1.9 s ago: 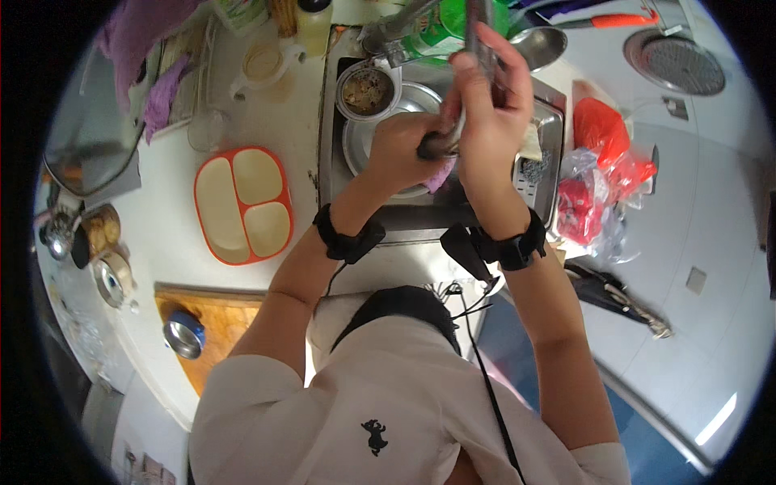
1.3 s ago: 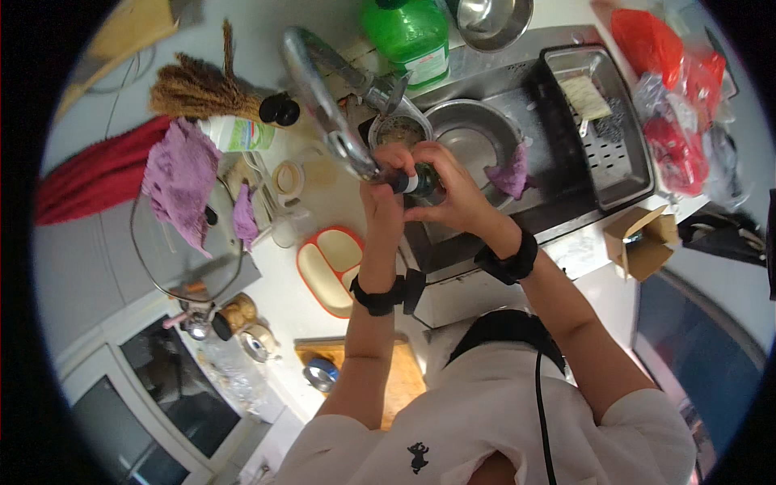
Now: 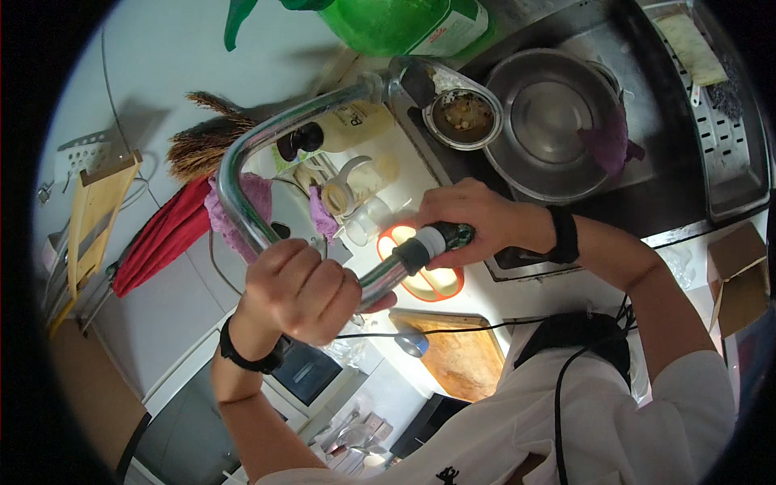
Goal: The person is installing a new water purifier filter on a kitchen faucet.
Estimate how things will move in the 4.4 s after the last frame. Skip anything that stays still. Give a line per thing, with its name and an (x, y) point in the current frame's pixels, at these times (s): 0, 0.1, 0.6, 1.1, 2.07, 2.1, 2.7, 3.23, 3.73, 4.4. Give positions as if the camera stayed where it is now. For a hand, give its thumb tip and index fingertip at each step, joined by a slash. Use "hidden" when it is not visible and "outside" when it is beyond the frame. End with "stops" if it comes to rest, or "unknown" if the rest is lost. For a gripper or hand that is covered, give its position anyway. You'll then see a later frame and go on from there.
green faucet water filter: (439, 240) (440, 250) (452, 230) (443, 226) (450, 230) (452, 231) (473, 229) (471, 229) (453, 241) (478, 184)
curved chrome faucet spout: (239, 204) (241, 211) (251, 209) (247, 210) (242, 204) (243, 205) (245, 196) (241, 198) (241, 209) (260, 210)
left hand: (330, 293)/(334, 275) (338, 301)/(341, 284) (355, 294)/(361, 272) (362, 286)/(363, 284) (394, 277)/(364, 282) (396, 277)/(366, 283) (374, 283)/(367, 269) (395, 267)/(363, 262) (398, 288)/(351, 280) (412, 276)/(395, 286)
right hand: (433, 268)/(422, 231) (439, 268)/(429, 232) (451, 259)/(435, 233) (441, 259)/(425, 239) (448, 249)/(439, 248) (450, 249)/(442, 248) (472, 265)/(455, 233) (459, 246)/(455, 211) (445, 265)/(440, 229) (473, 227)/(463, 184)

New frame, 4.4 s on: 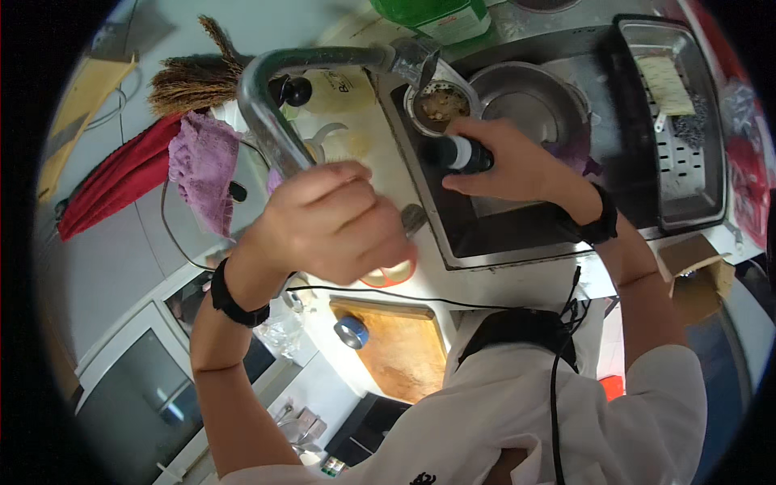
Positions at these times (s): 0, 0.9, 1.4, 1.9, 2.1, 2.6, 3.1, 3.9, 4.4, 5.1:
green faucet water filter: (462, 154) (445, 372) (453, 388) (435, 421) (436, 421) (438, 412) (432, 376) (435, 404) (432, 434) (423, 443)
curved chrome faucet spout: (263, 114) (311, 176) stops
metal hose clamp with yellow key: hidden (497, 419) (492, 435) (482, 463) (481, 460) (479, 450) (476, 439) (464, 450) (455, 457) hidden
left hand: (398, 219)/(378, 229) (458, 395)/(438, 320) (474, 413)/(411, 361) (466, 432)/(386, 438) (470, 424)/(386, 440) (468, 432)/(375, 426) (457, 402)/(383, 328) (431, 428)/(366, 421) (436, 448)/(390, 452) (417, 462)/(360, 433)
right hand: (451, 194)/(447, 153) (453, 344)/(438, 400) (463, 378)/(446, 393) (446, 431)/(441, 386) (443, 443)/(433, 390) (440, 435)/(429, 387) (450, 371)/(416, 376) (458, 400)/(449, 355) (452, 413)/(419, 414) (441, 430)/(419, 419)

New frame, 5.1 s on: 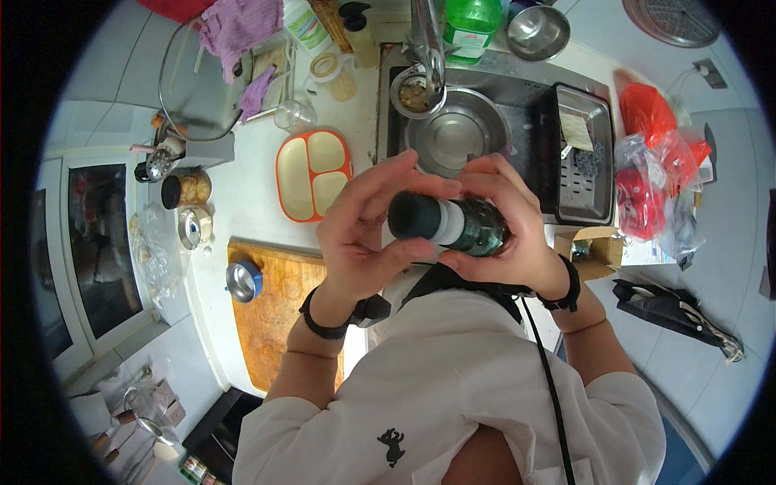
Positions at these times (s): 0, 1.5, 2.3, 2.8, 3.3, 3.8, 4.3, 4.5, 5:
green faucet water filter: (453, 223) (427, 130) (455, 108) (445, 108) (448, 103) (460, 103) (470, 121) (470, 125) (462, 124)
curved chrome faucet spout: (427, 36) (427, 36) (427, 36) (427, 36) (427, 36) outside stops
left hand: (442, 261)/(419, 164) (447, 128)/(431, 121) (469, 110)/(455, 95) (468, 111)/(452, 97) (468, 104)/(454, 94) (464, 113)/(455, 94) (468, 131)/(460, 114) (470, 134)/(464, 114) (464, 130)/(459, 114)
right hand: (441, 255)/(454, 189) (482, 84)/(493, 78) (449, 248)/(433, 250) (386, 242)/(382, 242) (425, 240)/(413, 235) (469, 65)/(457, 59) (479, 81)/(468, 75) (477, 82)/(464, 74) (467, 86)/(465, 77)

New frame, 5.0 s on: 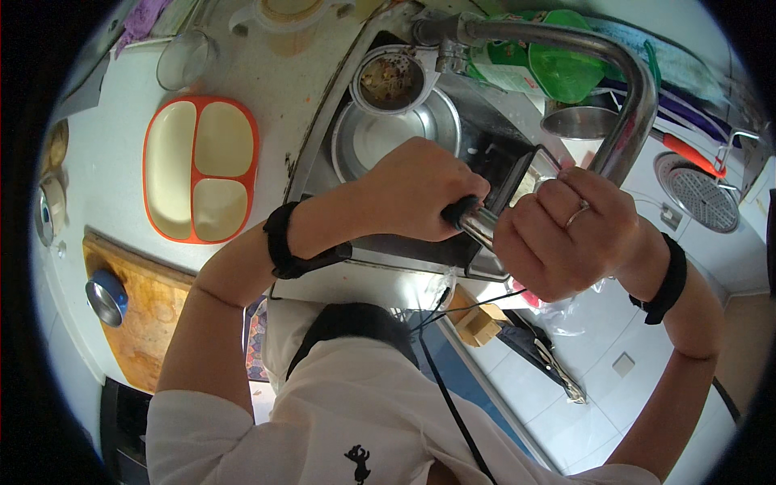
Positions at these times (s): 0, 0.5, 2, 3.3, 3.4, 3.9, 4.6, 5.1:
green faucet water filter: (458, 212) (459, 209) (455, 210) (432, 175) (434, 154) (422, 185) (436, 196) (448, 198)
curved chrome faucet spout: (637, 119) (637, 105) (654, 108) (664, 100) (657, 103) (653, 111) (648, 102) (651, 96)
left hand: (455, 219)/(464, 198) (466, 232)/(466, 215) (451, 203)/(468, 179) (464, 187)/(456, 161) (454, 158)/(457, 137) (423, 199)/(438, 168) (429, 198)/(442, 175) (431, 193)/(453, 175)
right hand: (524, 220)/(538, 223) (525, 213)/(534, 215) (538, 229)/(545, 221) (501, 199)/(537, 182) (484, 227)/(507, 215) (501, 216)/(506, 211) (503, 226)/(519, 218) (504, 227)/(523, 212)

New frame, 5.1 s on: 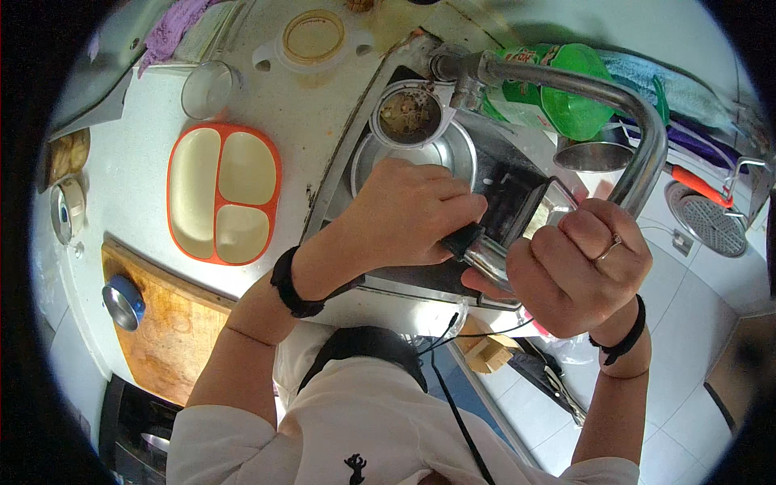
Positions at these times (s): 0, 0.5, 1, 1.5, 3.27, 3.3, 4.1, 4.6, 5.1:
green faucet water filter: (460, 238) (461, 238) (462, 233) (432, 206) hidden hidden (432, 252) (423, 211) (413, 169)
curved chrome faucet spout: (650, 152) (650, 151) (646, 146) (617, 133) (557, 96) (557, 99) (544, 76) hidden hidden
left hand: (444, 231)/(465, 216) (462, 237)/(469, 218) (466, 242)/(475, 214) (480, 236)/(475, 207) (407, 139)/(400, 137) (407, 144)/(403, 142) (456, 207)/(446, 209) (440, 162)/(428, 148) (454, 175)/(452, 148)
right hand: (509, 270)/(527, 257) (511, 266)/(528, 251) (529, 265)/(541, 253) (490, 236)/(524, 222) (446, 219)/(466, 210) (457, 225)/(472, 212) (431, 229)/(452, 203) (469, 195)/(489, 187) (567, 181)/(555, 195)

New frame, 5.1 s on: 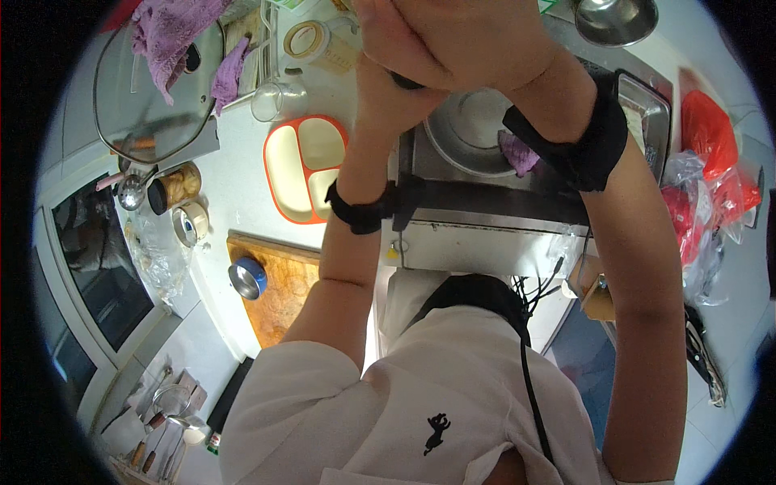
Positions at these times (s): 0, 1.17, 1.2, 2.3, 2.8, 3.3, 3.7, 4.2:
green faucet water filter: (406, 81) hidden hidden (434, 100) (429, 98) (434, 99) (430, 97) (429, 108)
curved chrome faucet spout: hidden hidden hidden (438, 88) (445, 27) stops
metal hose clamp with yellow key: (396, 249) (396, 249) (396, 249) (396, 249) (396, 249) (418, 228) (442, 205) (500, 139)
left hand: (448, 73)/(428, 53) (450, 80)/(443, 57) (450, 81)/(444, 58) (475, 106)/(459, 83) (467, 103)/(451, 97) (469, 104)/(449, 104) (463, 104)/(447, 103) (462, 108)/(450, 109)
right hand: outside/(409, 12) outside/(437, 13) outside/(437, 14) (392, 97)/(413, 75) (414, 249)/(405, 236) (400, 250)/(394, 240) (440, 214)/(439, 206) (535, 125)/(514, 123)

